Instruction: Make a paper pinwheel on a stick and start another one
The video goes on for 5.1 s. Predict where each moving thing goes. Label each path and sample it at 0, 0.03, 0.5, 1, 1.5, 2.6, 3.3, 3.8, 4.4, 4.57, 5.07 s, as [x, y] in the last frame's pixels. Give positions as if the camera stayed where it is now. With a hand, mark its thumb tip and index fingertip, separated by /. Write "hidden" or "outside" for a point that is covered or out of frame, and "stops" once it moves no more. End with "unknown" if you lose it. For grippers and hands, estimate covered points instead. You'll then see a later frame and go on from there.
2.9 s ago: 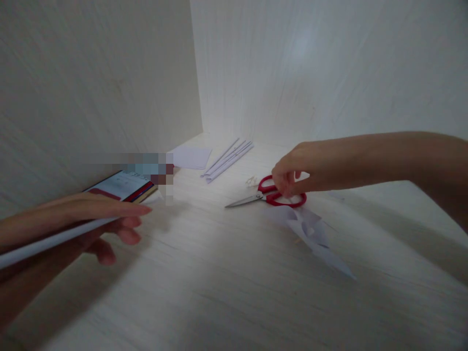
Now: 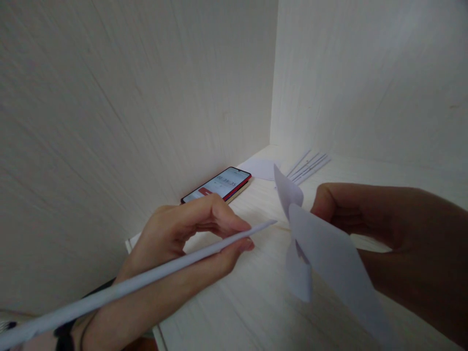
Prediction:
white paper pinwheel head: [307, 239] [306, 239] [294, 205] [341, 146] outside outside outside outside outside outside outside
rolled white paper stick: [143, 280] [144, 279] [155, 254] [158, 120] [178, 112] [182, 120] [193, 121] [193, 136] [209, 157] [208, 156] [201, 151]
left hand: [248, 245]/[244, 244] [247, 244]/[244, 243] [263, 217]/[261, 216] unknown
right hand: [316, 238]/[315, 248] [316, 238]/[314, 248] [292, 213]/[308, 222] unknown

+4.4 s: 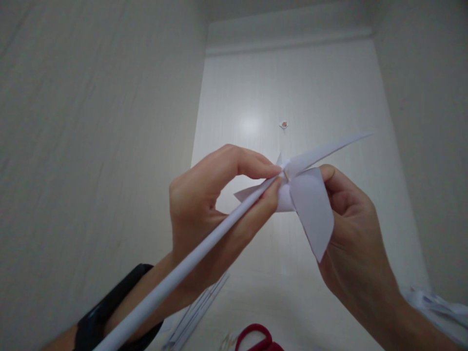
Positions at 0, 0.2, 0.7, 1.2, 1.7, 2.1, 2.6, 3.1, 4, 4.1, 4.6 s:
white paper pinwheel head: [296, 188] [296, 189] [299, 192] [304, 188] [301, 187] [259, 203] [260, 207] [259, 204] [248, 191] [247, 192] [243, 209]
rolled white paper stick: [197, 255] [201, 254] [201, 248] [176, 245] [267, 260] [308, 282] [278, 289] [267, 295] [258, 290] [258, 291] [251, 296]
left hand: [310, 186]/[286, 180] [301, 191]/[285, 182] [288, 191]/[288, 180] [297, 193]/[292, 186] [266, 195]/[283, 180] [270, 231]/[272, 234] [269, 242]/[276, 243] [267, 241]/[274, 247] [248, 225]/[254, 221] [247, 222]/[250, 221] [225, 169]/[230, 176]
right hand: [278, 202]/[304, 196] [280, 195]/[300, 194] [275, 198]/[291, 205] [284, 186]/[292, 192] [294, 187]/[300, 187] [267, 211]/[264, 210] [266, 210]/[262, 212] [268, 207]/[267, 210] [250, 279]/[251, 291] [247, 282]/[250, 294] [246, 294]/[248, 302]

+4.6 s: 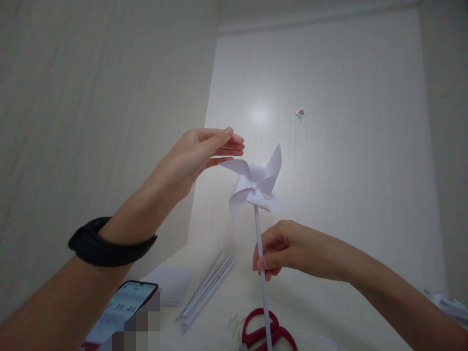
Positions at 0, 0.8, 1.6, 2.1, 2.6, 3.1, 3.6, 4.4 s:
white paper pinwheel head: [255, 185] [256, 193] [277, 166] [276, 149] [274, 152] [274, 152] [268, 157] [274, 148]
rolled white paper stick: [262, 270] [259, 273] [251, 231] [262, 204] [263, 204] [263, 206] [262, 206] [260, 209]
left hand: [240, 133]/[244, 145] [259, 174]/[263, 181] [256, 182]/[244, 163] [267, 177]/[274, 184] [270, 168]/[270, 179] [276, 172]/[275, 179] [270, 169]/[266, 180] [273, 156]/[269, 179]
right hand: [257, 268]/[258, 276] [254, 270]/[255, 274] [247, 225]/[247, 232] [252, 210]/[259, 217] [253, 212]/[261, 219] stops

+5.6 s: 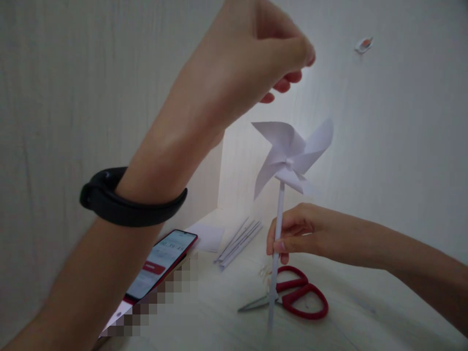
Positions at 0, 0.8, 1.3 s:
white paper pinwheel head: [288, 161] [290, 160] [299, 156]
rolled white paper stick: [276, 255] [282, 258] [290, 260]
left hand: [307, 59]/[311, 66] [278, 87]/[275, 108] [295, 143]/[292, 144]
right hand: [270, 248]/[272, 258] [278, 255]/[278, 268] [286, 254]/[284, 264]

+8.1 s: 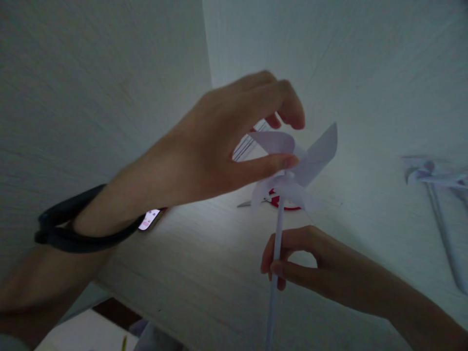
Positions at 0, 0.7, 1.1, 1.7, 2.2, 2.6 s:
white paper pinwheel head: [290, 171] hidden hidden outside outside hidden

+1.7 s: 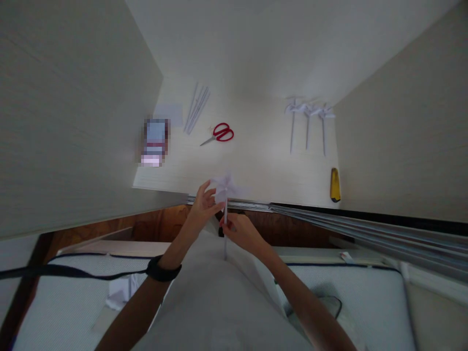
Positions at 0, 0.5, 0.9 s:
white paper pinwheel head: [226, 188] [215, 175] [209, 173]
rolled white paper stick: [225, 226] [208, 211] [197, 210]
left hand: [220, 195]/[220, 185] [211, 188]/[214, 183] [208, 192]/[212, 190]
right hand: [216, 225]/[220, 224] [199, 212]/[204, 213] [217, 204]/[220, 197]

